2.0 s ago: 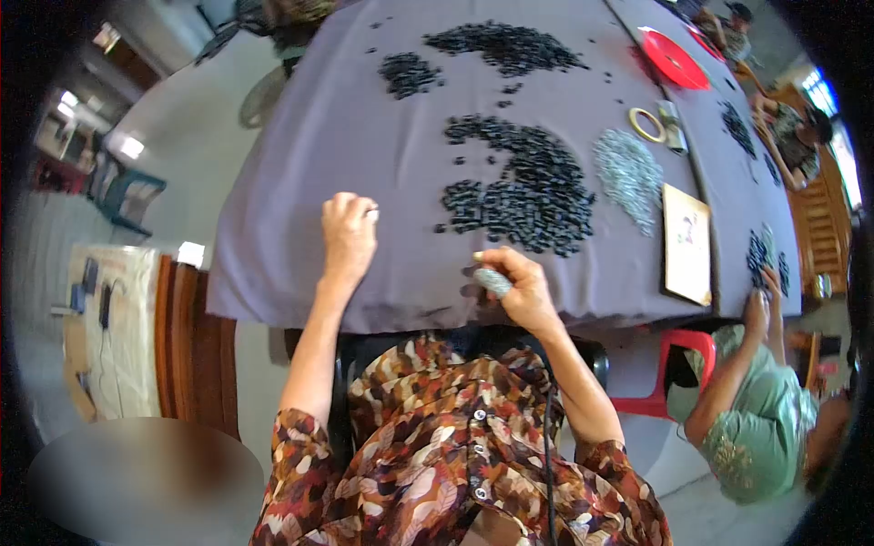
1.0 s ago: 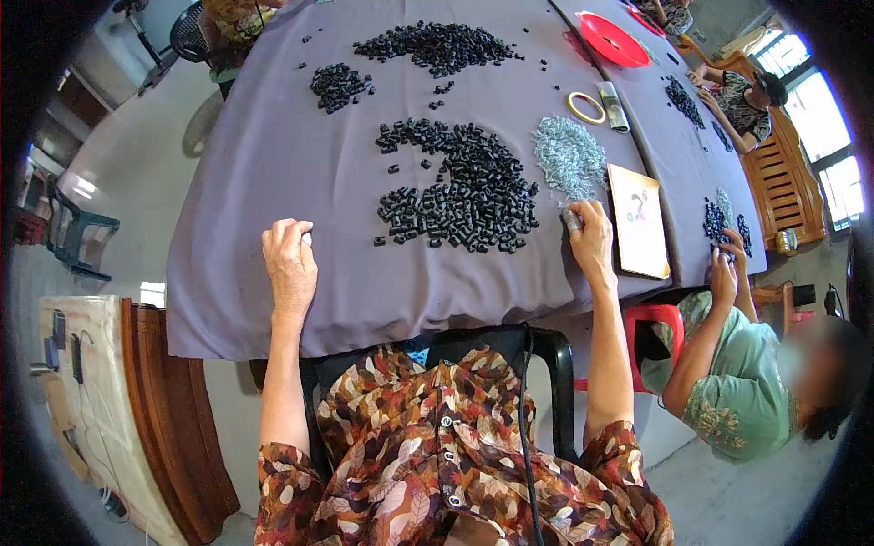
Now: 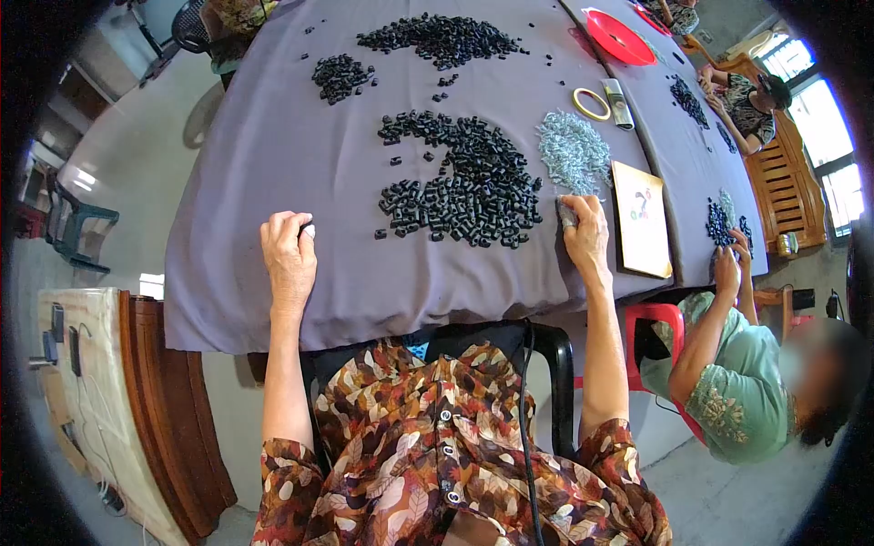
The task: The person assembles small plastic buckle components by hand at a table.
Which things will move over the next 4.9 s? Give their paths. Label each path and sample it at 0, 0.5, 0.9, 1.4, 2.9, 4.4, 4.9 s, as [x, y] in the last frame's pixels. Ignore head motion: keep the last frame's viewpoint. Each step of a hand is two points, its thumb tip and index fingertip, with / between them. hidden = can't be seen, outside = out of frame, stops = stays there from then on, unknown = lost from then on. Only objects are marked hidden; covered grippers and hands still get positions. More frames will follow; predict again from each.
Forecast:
left hand: [306, 229]/[308, 218] [308, 229]/[308, 219] [307, 230]/[307, 220] [309, 230]/[306, 216] [503, 261]/[504, 264] [507, 272]/[509, 273] [509, 270]/[508, 271]
right hand: [570, 217]/[566, 201] [566, 213]/[557, 197] [574, 216]/[573, 205] [573, 216]/[569, 203] [512, 269]/[518, 256] [523, 273]/[529, 263] [519, 269]/[527, 261]

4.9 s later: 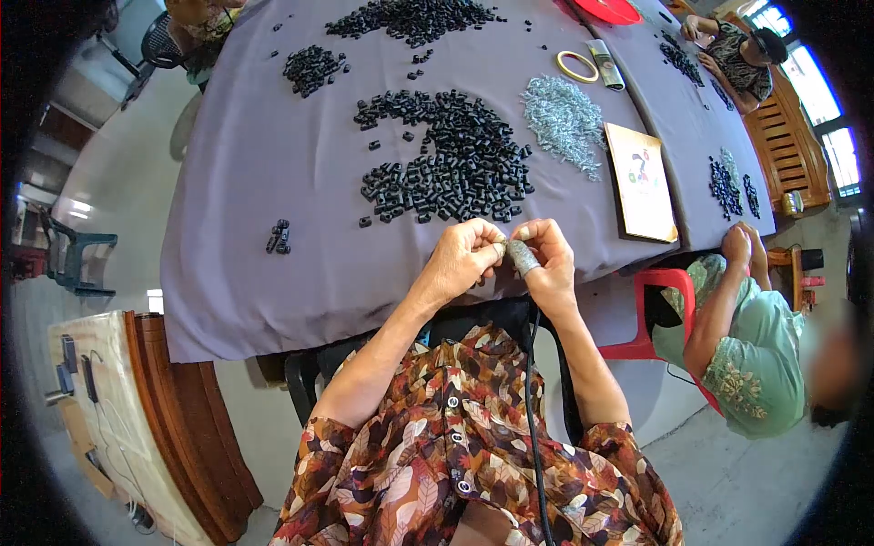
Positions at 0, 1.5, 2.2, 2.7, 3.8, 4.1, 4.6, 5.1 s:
small bunch of black plastic buckles: [279, 238] [279, 238] hidden hidden [291, 247] [288, 252] [240, 368] hidden
left hand: [502, 246]/[502, 247] [484, 230]/[488, 229] [302, 225]/[282, 208] [285, 238]/[275, 243] [296, 250]/[289, 257] [290, 248]/[283, 257] [227, 359]/[232, 358] [268, 337]/[267, 334]
right hand: [513, 245]/[520, 235] [493, 236]/[494, 227] [517, 220]/[518, 220] [646, 187]/[643, 180] [547, 208]/[543, 204] [548, 209]/[543, 207] [551, 201]/[547, 199] [551, 205]/[549, 202]

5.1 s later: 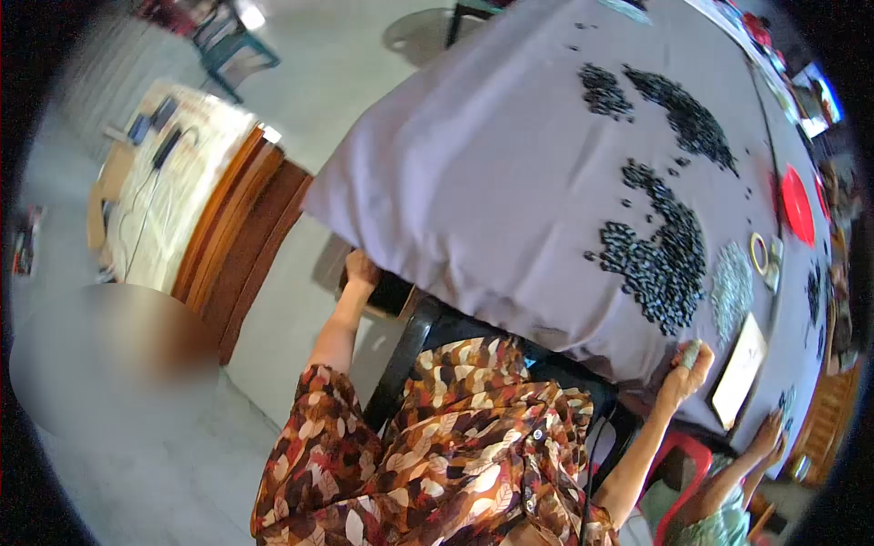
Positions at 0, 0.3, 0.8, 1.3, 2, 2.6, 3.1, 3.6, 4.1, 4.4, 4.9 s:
left hand: [378, 254]/[379, 251] [390, 249]/[386, 231] [297, 238]/[289, 228] [629, 229]/[642, 202] [638, 257]/[649, 216] [673, 279]/[695, 243] [641, 265]/[661, 220] [622, 216]/[627, 184] [691, 309]/[710, 262] [668, 294]/[688, 249] [621, 255]/[637, 209]

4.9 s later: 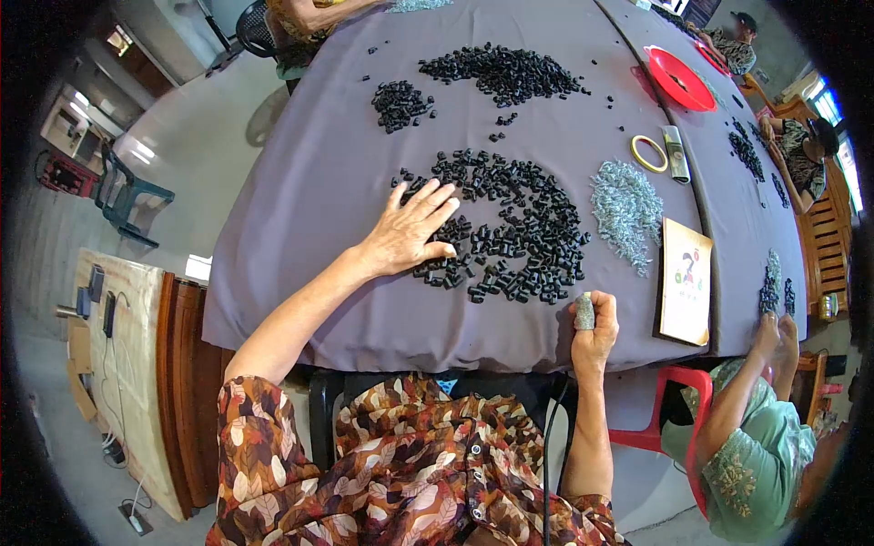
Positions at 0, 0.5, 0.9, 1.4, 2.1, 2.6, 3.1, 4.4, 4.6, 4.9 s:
large pile of black plastic buckle parts: [500, 225] [494, 227] [498, 226] [498, 227] [499, 229] [493, 227] [484, 226] [479, 226] stops
left hand: [453, 255]/[453, 202] [541, 230]/[528, 174] [529, 210]/[518, 162] [520, 150]/[513, 135] [521, 202]/[514, 156] [453, 236]/[454, 187] [387, 207]/[387, 182] [441, 260]/[446, 226] [457, 281]/[469, 254] [470, 299]/[483, 277]

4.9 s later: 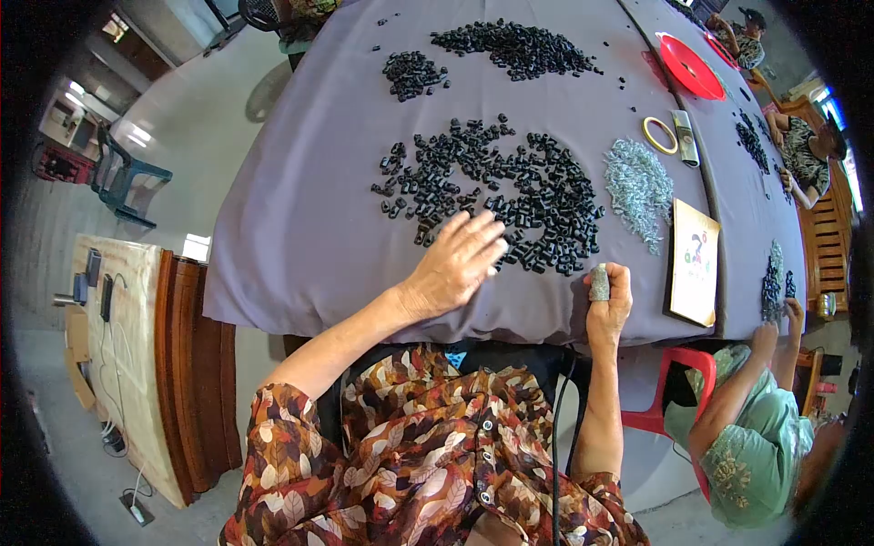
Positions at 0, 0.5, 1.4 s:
left hand: [487, 267]/[502, 245] [502, 250]/[511, 245] [506, 255]/[512, 243]

